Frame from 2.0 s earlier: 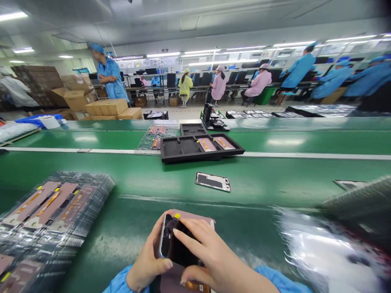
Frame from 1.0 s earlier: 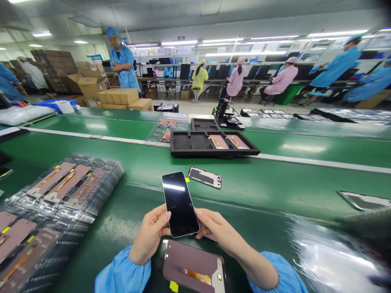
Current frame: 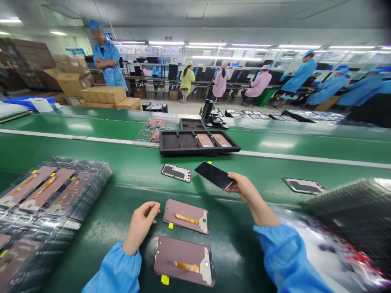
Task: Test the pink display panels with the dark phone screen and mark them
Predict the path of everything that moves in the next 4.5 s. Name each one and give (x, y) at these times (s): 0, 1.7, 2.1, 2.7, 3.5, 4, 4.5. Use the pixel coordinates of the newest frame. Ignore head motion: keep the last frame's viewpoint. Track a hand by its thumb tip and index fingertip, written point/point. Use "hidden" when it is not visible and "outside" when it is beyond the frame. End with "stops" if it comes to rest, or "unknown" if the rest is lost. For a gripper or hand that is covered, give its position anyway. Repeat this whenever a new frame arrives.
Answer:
phone with dark screen and yellow tab: (214, 175) (125, 166) stops
black and silver phone frame: (176, 173) (151, 178) (148, 174) (145, 176) (156, 224) (166, 243) (174, 246)
pink-backed display panel: (186, 216) (211, 199) (218, 195) (217, 195) (219, 211) (207, 227) (193, 224)
left hand: (161, 205)/(161, 207) (148, 181)/(137, 173) (148, 183)/(135, 169) (150, 187)/(134, 172) (136, 193)/(162, 192) (142, 205)/(171, 201) (150, 216)/(170, 201)
right hand: (227, 173)/(224, 177) (209, 187)/(202, 185) (224, 182)/(205, 187) (222, 180)/(202, 186) (222, 195)/(201, 198) (212, 240)/(199, 203) (195, 247)/(187, 212)

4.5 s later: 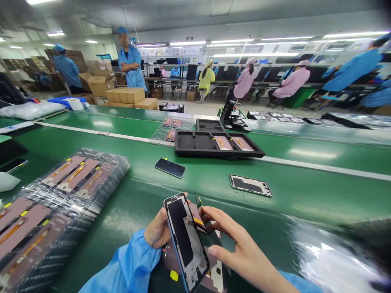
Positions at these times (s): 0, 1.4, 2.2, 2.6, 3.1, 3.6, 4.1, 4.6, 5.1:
black and silver phone frame: (186, 241) (184, 215) (182, 217) (183, 218) (182, 216) (183, 216) hidden hidden hidden
pink-backed display panel: (206, 224) (196, 229) (196, 231) (198, 230) (198, 229) (199, 231) (191, 224) (194, 212) (194, 194)
left hand: (165, 209)/(184, 197) (186, 234)/(189, 198) (186, 238)/(190, 198) (185, 240)/(189, 198) (186, 240)/(189, 197) (187, 241)/(191, 199) (174, 196)/(183, 195) (185, 206)/(191, 202) (187, 212)/(189, 222)
right hand: (208, 246)/(201, 210) (192, 252)/(192, 215) (193, 252)/(194, 217) (194, 255)/(194, 217) (193, 256)/(195, 216) (192, 259)/(195, 217) (206, 217)/(200, 228) (207, 211)/(202, 226) (205, 218)/(198, 211)

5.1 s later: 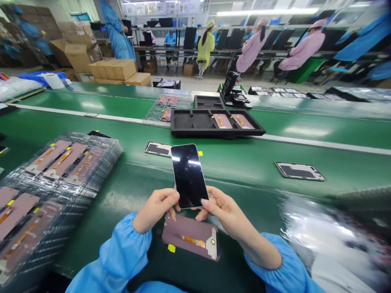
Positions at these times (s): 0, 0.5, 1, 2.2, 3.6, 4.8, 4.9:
pink-backed display panel: (189, 176) (193, 171) (200, 166) (159, 150) stops
black and silver phone frame: (159, 149) (159, 149) (159, 149) (139, 149) (192, 227) (163, 208) (163, 208)
pink-backed display panel: (207, 193) (207, 193) (207, 193) (198, 194) (204, 205) (189, 212) (189, 212)
left hand: (182, 195)/(184, 204) (187, 198)/(178, 210) (170, 170)/(171, 166) (131, 152)/(114, 138) (164, 213)/(173, 178) (177, 226)/(178, 182) (178, 226)/(178, 182)
right hand: (201, 200)/(194, 192) (212, 190)/(195, 186) (213, 176)/(206, 177) (200, 203)/(193, 196) (203, 220)/(199, 193) (191, 227)/(188, 203) (191, 227)/(188, 204)

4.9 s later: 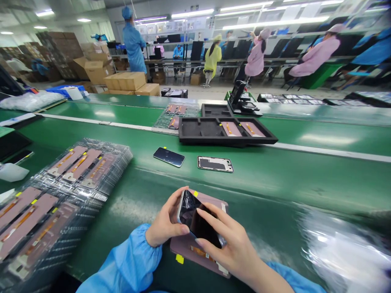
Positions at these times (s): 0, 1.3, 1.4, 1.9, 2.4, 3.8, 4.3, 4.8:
pink-backed display panel: (199, 220) (203, 220) (203, 218) (197, 204) (195, 190) (229, 167) stops
black and silver phone frame: (215, 164) (215, 164) (215, 164) (215, 164) (215, 164) (161, 150) (160, 170) (196, 209)
pink-backed display panel: (213, 203) (213, 203) (213, 203) (213, 203) (213, 203) (203, 207) (218, 204) (254, 201)
left hand: (188, 233)/(188, 188) (189, 239)/(190, 191) (181, 211)/(187, 187) (178, 193)/(191, 191) (184, 200)/(191, 209) (156, 156)/(149, 143) (144, 169)/(138, 159) (172, 198)/(175, 180)
right hand: (201, 236)/(198, 211) (200, 246)/(199, 214) (203, 244)/(203, 207) (209, 213)/(209, 227) (207, 216)/(198, 208) (201, 221)/(197, 208) (231, 196)/(219, 186) (252, 203)/(229, 184)

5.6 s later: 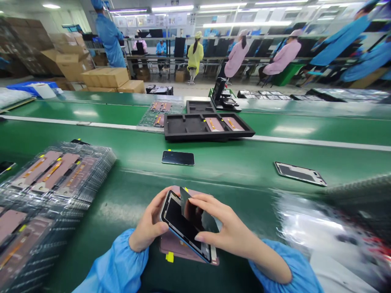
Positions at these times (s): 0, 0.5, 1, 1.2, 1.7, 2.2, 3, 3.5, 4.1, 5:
black and silver phone frame: (183, 228) (171, 212) (169, 213) (169, 213) (169, 214) (171, 218) hidden hidden hidden hidden
pink-backed display panel: (199, 215) (188, 221) (186, 222) (186, 222) (185, 223) (188, 222) (184, 222) (176, 200) (177, 186) (180, 182)
left hand: (167, 227)/(172, 189) (175, 233)/(175, 191) (175, 235)/(175, 191) (175, 235)/(175, 192) (177, 239)/(176, 193) (178, 245)/(177, 193) (158, 196)/(169, 188) (168, 201)/(175, 198) (175, 214)/(175, 219) (174, 209)/(172, 223)
right hand: (196, 238)/(189, 202) (187, 241)/(184, 206) (186, 244)/(182, 208) (186, 245)/(182, 209) (186, 246)/(182, 210) (187, 249)/(184, 212) (192, 219)/(198, 232) (194, 204)/(184, 217) (193, 210)/(183, 203) (199, 203)/(185, 200)

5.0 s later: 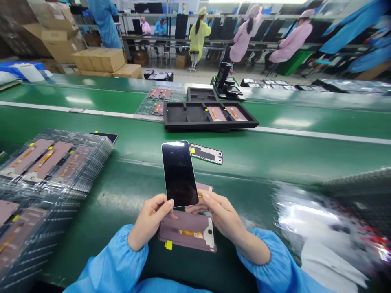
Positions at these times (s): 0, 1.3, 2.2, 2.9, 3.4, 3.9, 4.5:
pink-backed display panel: (180, 173) (130, 146) (94, 145) (94, 145) (94, 145) (94, 145) hidden
black and silver phone frame: (206, 153) (206, 153) (172, 152) (156, 148) (182, 227) (175, 232) (160, 212)
pink-backed display panel: (187, 230) (182, 234) (233, 217) (243, 195) (239, 206) (197, 211) (181, 222)
left hand: (173, 200)/(170, 213) (131, 133)/(127, 128) (167, 155)/(161, 140) (157, 151)/(147, 137) (149, 208)/(157, 174) (151, 216)/(162, 179) (168, 231)/(170, 184)
right hand: (200, 195)/(185, 191) (181, 252)/(183, 230) (222, 184)/(214, 175) (241, 177)/(214, 174) (228, 217)/(216, 178) (201, 228)/(194, 195) (188, 236)/(181, 205)

